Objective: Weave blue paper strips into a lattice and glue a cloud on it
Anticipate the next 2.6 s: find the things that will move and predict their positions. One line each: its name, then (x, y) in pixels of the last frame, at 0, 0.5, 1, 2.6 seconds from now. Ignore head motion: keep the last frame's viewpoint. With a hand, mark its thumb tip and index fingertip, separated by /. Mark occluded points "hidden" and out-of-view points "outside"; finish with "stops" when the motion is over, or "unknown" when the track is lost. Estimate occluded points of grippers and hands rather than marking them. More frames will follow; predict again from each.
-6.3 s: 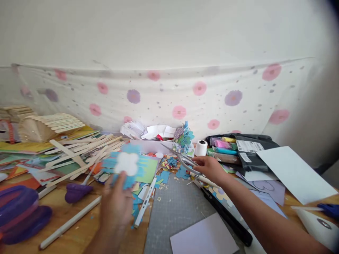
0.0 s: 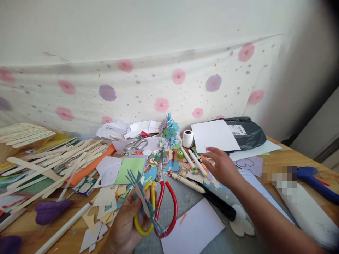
blue paper lattice with white cloud: (143, 199) (140, 190) (137, 183) (156, 186)
red and yellow handled scissors: (158, 198) (154, 193) (150, 188) (201, 184)
white paper sheet with cut edge: (195, 229) (195, 229) (183, 245) (187, 234)
right hand: (201, 162)/(201, 161) (194, 163)/(188, 160) (192, 230)/(186, 231) (192, 200)/(194, 191)

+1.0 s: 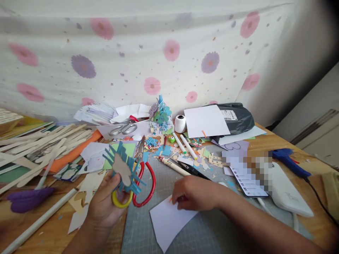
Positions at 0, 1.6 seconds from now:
blue paper lattice with white cloud: (122, 169) (142, 171)
red and yellow handled scissors: (138, 173) (189, 167)
white paper sheet with cut edge: (171, 220) (173, 212)
left hand: (125, 175)/(119, 171) (139, 177)/(137, 169)
right hand: (180, 207)/(174, 208) (180, 182)/(183, 174)

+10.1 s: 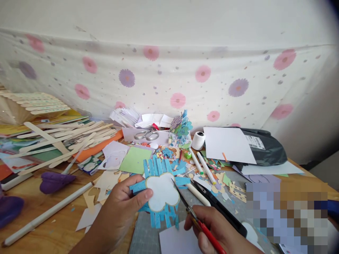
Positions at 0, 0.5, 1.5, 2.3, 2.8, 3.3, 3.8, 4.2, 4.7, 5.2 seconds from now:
blue paper lattice with white cloud: (162, 191) (165, 199) (172, 199) (167, 194) (165, 198) (186, 202) (151, 170) (160, 183) (167, 194) (169, 189)
red and yellow handled scissors: hidden (193, 220) (198, 218) (198, 215) (204, 206) (224, 200) (213, 209) (204, 232) (199, 236) (199, 231)
left hand: (156, 188)/(151, 190) (160, 197)/(149, 203) (167, 198)/(168, 195) (165, 196)/(162, 192) (160, 198)/(155, 199) (175, 209)/(179, 196) (153, 179)/(149, 175) (158, 196)/(159, 186) (164, 209)/(167, 206) (166, 205)/(167, 194)

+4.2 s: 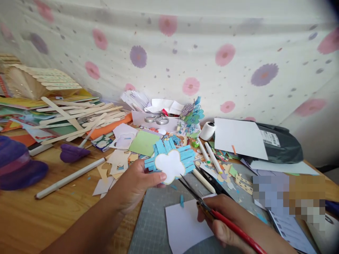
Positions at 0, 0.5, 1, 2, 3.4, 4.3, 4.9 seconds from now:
blue paper lattice with white cloud: (171, 164) (177, 175) (180, 170) (187, 166) (193, 173) (174, 165) (178, 171)
red and yellow handled scissors: (211, 212) (206, 215) (206, 211) (201, 208) (234, 188) (202, 193) (204, 193)
left hand: (169, 175)/(170, 167) (174, 187)/(176, 185) (177, 184)/(177, 175) (176, 176)/(171, 184) (195, 203)/(188, 195) (177, 169)/(170, 155) (180, 174)/(173, 159)
right hand: (212, 228)/(199, 222) (209, 233)/(198, 233) (205, 224)/(200, 230) (202, 223)/(194, 226) (204, 183)/(201, 171) (202, 206)/(187, 204) (202, 200)/(190, 206)

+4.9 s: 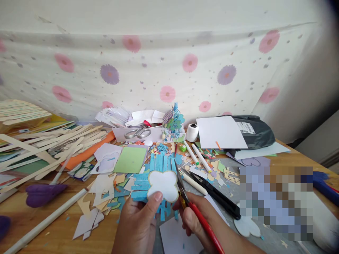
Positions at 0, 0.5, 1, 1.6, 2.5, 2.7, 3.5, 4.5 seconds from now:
blue paper lattice with white cloud: (162, 186) (163, 186) (162, 186) (161, 187) (160, 189) (157, 189) (157, 180) (147, 180)
red and yellow handled scissors: (188, 203) (188, 203) (189, 202) (195, 202) (196, 205) (198, 206) (195, 205) (184, 212)
left hand: (162, 190)/(156, 174) (166, 197)/(153, 174) (161, 190)/(151, 172) (160, 188)/(153, 172) (157, 190)/(150, 180) (155, 190)/(148, 177) (154, 190)/(151, 181) (156, 187)/(154, 184)
right hand: (183, 214)/(178, 221) (182, 212)/(179, 220) (181, 213)/(184, 219) (189, 214)/(194, 222) (196, 217)/(194, 223) (197, 223)/(193, 221) (190, 217)/(196, 226) (185, 230)/(172, 226)

